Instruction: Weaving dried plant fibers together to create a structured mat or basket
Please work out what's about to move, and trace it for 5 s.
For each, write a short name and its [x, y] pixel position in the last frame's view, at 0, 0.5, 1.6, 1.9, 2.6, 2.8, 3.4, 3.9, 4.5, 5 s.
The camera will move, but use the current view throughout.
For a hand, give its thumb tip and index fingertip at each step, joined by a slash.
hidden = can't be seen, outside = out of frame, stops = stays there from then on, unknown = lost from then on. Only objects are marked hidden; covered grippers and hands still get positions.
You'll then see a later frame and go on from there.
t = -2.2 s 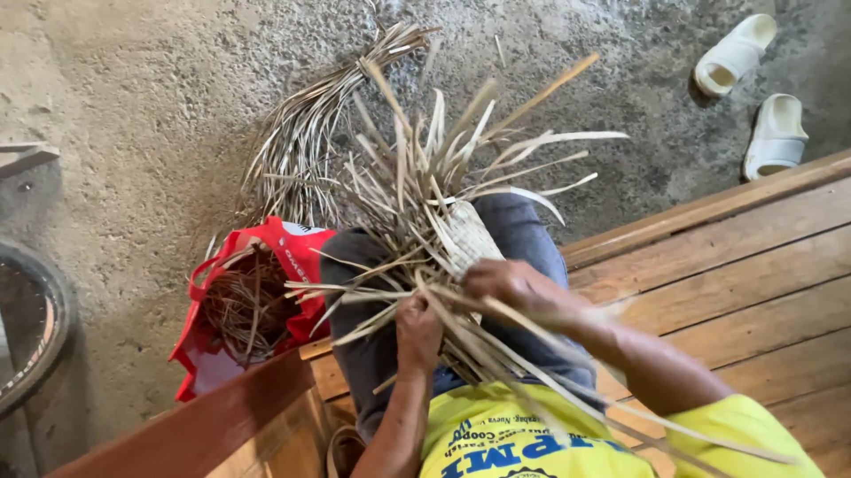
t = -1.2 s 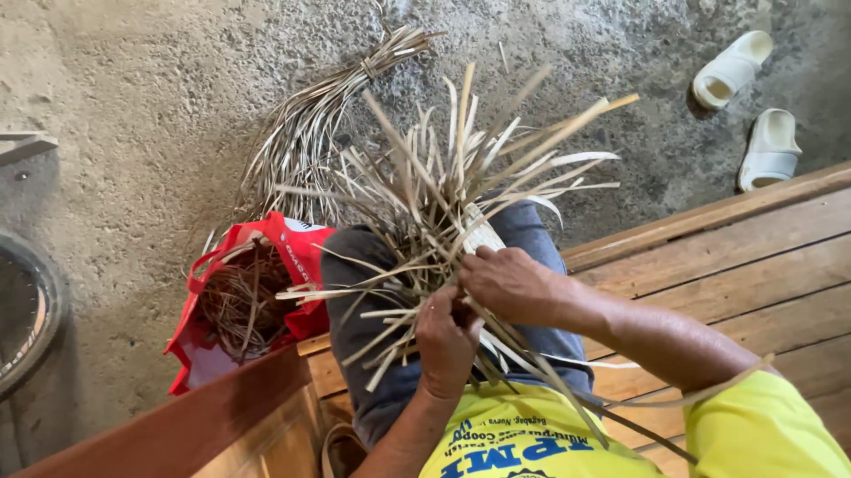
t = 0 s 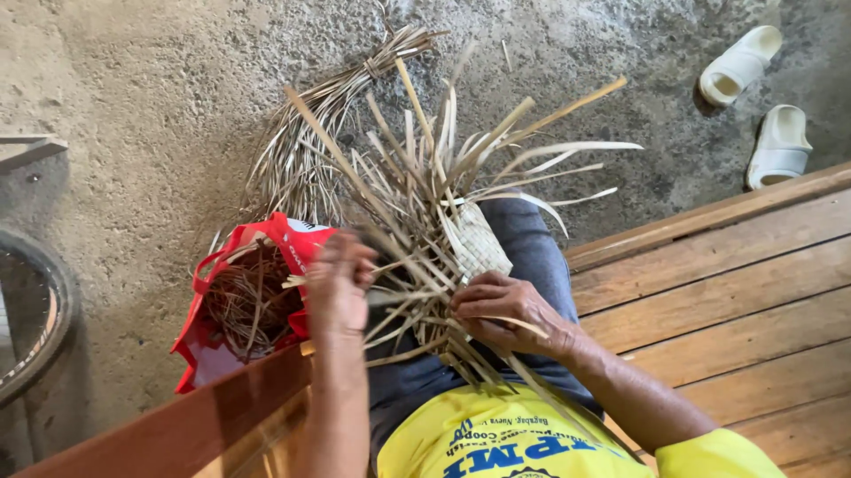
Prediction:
left hand: [355, 236]/[355, 238] [450, 298]/[449, 314] [439, 313]/[443, 310] [443, 312]/[440, 306] [438, 317]/[441, 316] [442, 317]/[452, 310] [450, 313]/[457, 313] [449, 309]/[455, 306] [449, 293]/[463, 292] [452, 306]/[452, 300]
right hand: [466, 321]/[456, 318] [449, 344]/[442, 334] [442, 297]/[435, 300] [454, 292]/[430, 301] [430, 328]/[431, 323] [459, 353]/[458, 340] [459, 323]/[449, 312] [448, 284]/[446, 279] [470, 309]/[456, 309] [445, 292]/[438, 285]

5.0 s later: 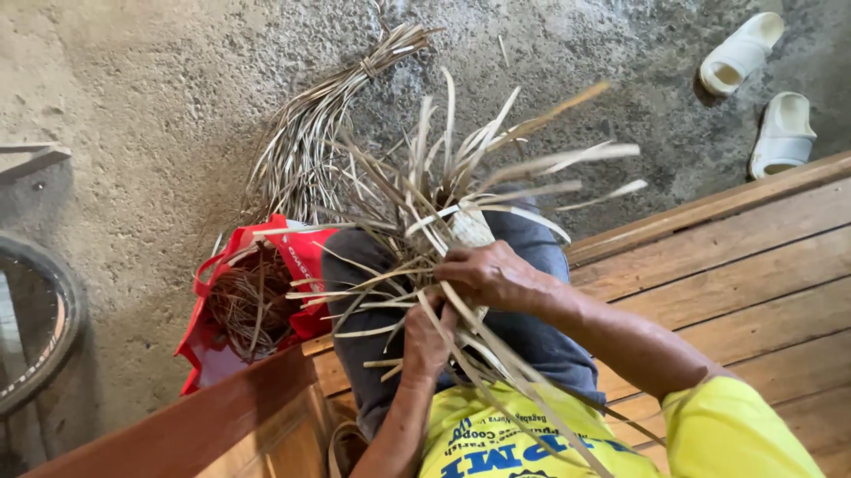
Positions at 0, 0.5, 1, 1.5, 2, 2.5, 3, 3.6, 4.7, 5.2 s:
partly woven basket with loose dried leaf strips: [449, 252] [449, 250] [449, 250] [461, 254] [460, 250] [463, 268] [461, 256] [457, 250] [450, 259] [450, 258]
left hand: [450, 303]/[450, 296] [452, 287]/[453, 285] [445, 283]/[454, 282] [471, 294]/[463, 306] [489, 305]/[487, 301] [472, 293]/[467, 308] [453, 249]/[478, 286] [466, 286]/[472, 292] [451, 315]/[456, 309] [449, 317]/[453, 304]
right hand: [441, 289]/[434, 282] [452, 283]/[458, 275] [472, 299]/[462, 295] [491, 302]/[460, 276] [504, 294]/[495, 290] [586, 278]/[568, 244] [483, 305]/[465, 299] [477, 293]/[466, 280] [461, 296]/[442, 298] [445, 300]/[444, 311]

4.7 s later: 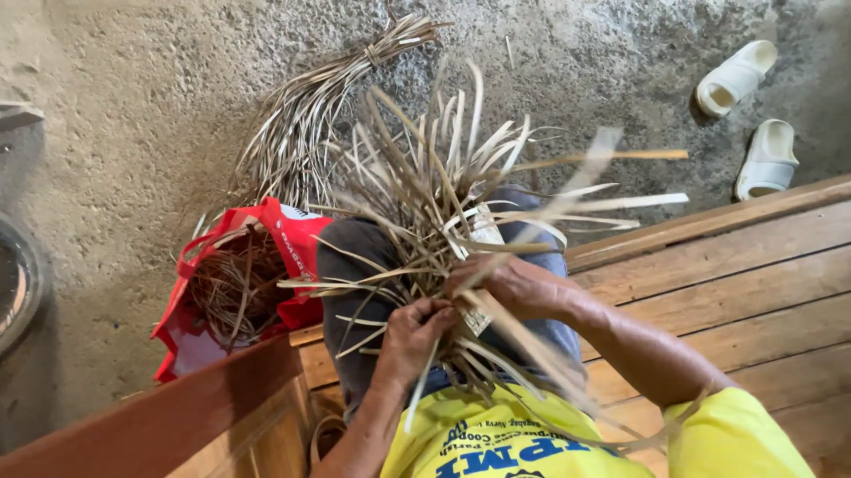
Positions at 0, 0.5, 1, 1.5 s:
right hand: [468, 295]/[447, 295] [455, 298]/[451, 309] [487, 339]/[458, 322] [459, 311]/[448, 298]

